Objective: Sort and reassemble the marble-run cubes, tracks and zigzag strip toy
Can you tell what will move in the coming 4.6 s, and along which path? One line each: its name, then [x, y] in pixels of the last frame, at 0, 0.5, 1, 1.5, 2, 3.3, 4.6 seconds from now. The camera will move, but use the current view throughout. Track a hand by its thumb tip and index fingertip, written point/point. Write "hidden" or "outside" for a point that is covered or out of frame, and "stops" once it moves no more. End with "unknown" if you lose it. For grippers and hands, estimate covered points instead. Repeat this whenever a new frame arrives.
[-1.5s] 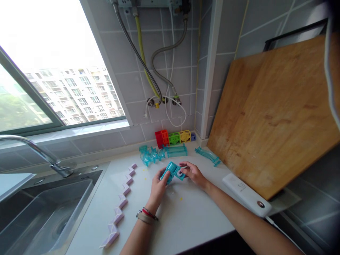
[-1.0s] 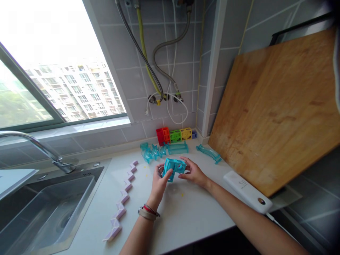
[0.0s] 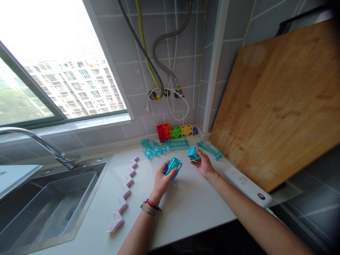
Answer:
long turquoise marble-run block: [173, 168] [177, 169] [177, 169] [177, 168] [177, 168] [180, 162] [177, 165]
small turquoise marble-run cube: [193, 154] [188, 157] [185, 157] [184, 159] [184, 159] [190, 151] [185, 152]
right hand: [197, 149]/[193, 152] [191, 156]/[191, 150] [188, 159]/[189, 159] [186, 160]/[187, 159] [186, 160]/[187, 159] [188, 158]/[187, 155] [185, 161]/[184, 158]

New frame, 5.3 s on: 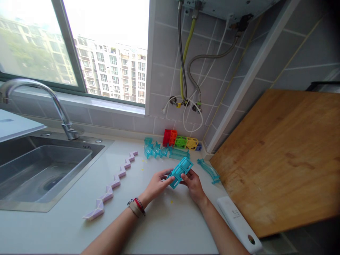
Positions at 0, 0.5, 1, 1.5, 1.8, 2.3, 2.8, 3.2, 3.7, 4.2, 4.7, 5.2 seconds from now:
long turquoise marble-run block: [177, 176] [174, 175] [175, 173] [171, 171] [173, 176] [172, 177] [172, 177] [172, 177] [172, 177] [173, 175] [164, 129] [158, 131]
small turquoise marble-run cube: [186, 165] [187, 167] [188, 168] [183, 164] [186, 171] [183, 173] [183, 174] [183, 174] [184, 173] [186, 171] [173, 125] [163, 124]
left hand: [176, 178]/[175, 170] [174, 180]/[174, 169] [173, 180]/[174, 168] [168, 170]/[169, 168] [172, 175]/[172, 171] [175, 185]/[175, 172] [174, 183]/[175, 171] [175, 185]/[175, 171] [172, 184]/[173, 173] [173, 185]/[171, 167] [169, 179]/[171, 175] [170, 181]/[173, 179]
right hand: [182, 175]/[181, 170] [180, 177]/[179, 173] [181, 177]/[179, 173] [192, 168]/[184, 169] [192, 168]/[187, 170] [187, 171]/[186, 172] [187, 170]/[186, 173] [187, 170]/[186, 173] [188, 170]/[187, 173] [191, 170]/[188, 168] [170, 131]/[174, 123] [162, 127]/[163, 121]

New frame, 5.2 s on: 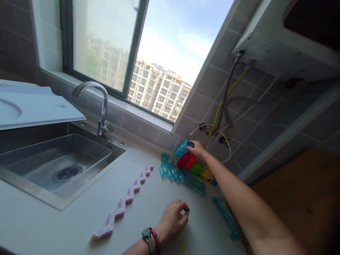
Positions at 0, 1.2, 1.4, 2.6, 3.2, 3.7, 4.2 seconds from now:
long turquoise marble-run block: [181, 151] [179, 157] stops
small turquoise marble-run cube: [188, 145] [184, 150] [184, 150] [181, 153] stops
left hand: [186, 215]/[189, 213] [186, 213]/[189, 213] [186, 213]/[189, 213] [186, 212]/[189, 214] [186, 212]/[189, 214] [192, 219]/[193, 221] [189, 234]/[193, 238]
right hand: [186, 148]/[187, 142] [183, 151]/[184, 147] [183, 152]/[183, 147] [182, 157]/[180, 152] [186, 171]/[186, 161] [193, 208]/[190, 204] [196, 204]/[194, 203]

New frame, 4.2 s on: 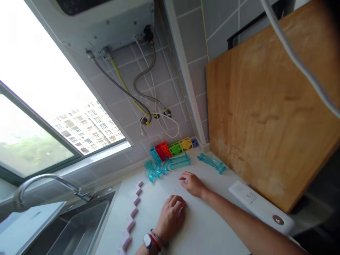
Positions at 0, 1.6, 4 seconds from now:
left hand: [182, 208]/[187, 208] [146, 156]/[138, 152] [187, 213]/[186, 196]
right hand: [181, 180]/[179, 181] [182, 173]/[182, 178] [164, 213]/[162, 211]

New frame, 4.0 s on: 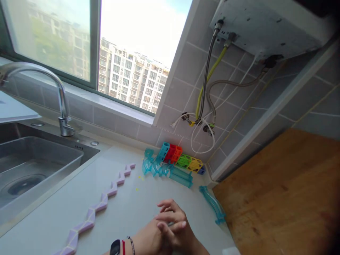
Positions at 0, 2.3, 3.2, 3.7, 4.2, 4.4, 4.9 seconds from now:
lilac zigzag strip toy: [101, 205] [128, 176] [139, 175] [141, 181] [132, 187] [133, 184] [141, 182]
right hand: [159, 230]/[155, 224] [154, 198]/[155, 189] [176, 200]/[169, 201] [176, 207]/[170, 198] [170, 210]/[167, 206] [171, 210]/[169, 206] [167, 213]/[168, 205]

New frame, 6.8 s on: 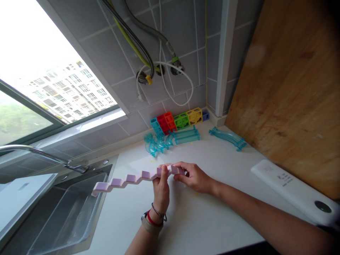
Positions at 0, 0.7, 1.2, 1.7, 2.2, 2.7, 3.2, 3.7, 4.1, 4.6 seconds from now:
lilac zigzag strip toy: [139, 178] [134, 179] [135, 176] [141, 174] [154, 168] [149, 182] [156, 191] [153, 179] [153, 173] [147, 175]
right hand: [174, 178]/[170, 171] [176, 177]/[173, 172] [177, 167]/[176, 176] [176, 182]/[176, 177] [181, 164]/[181, 169] [181, 167]/[177, 166] [185, 162]/[184, 167] [176, 184]/[178, 179] [178, 196]/[169, 193] [183, 170]/[171, 164]

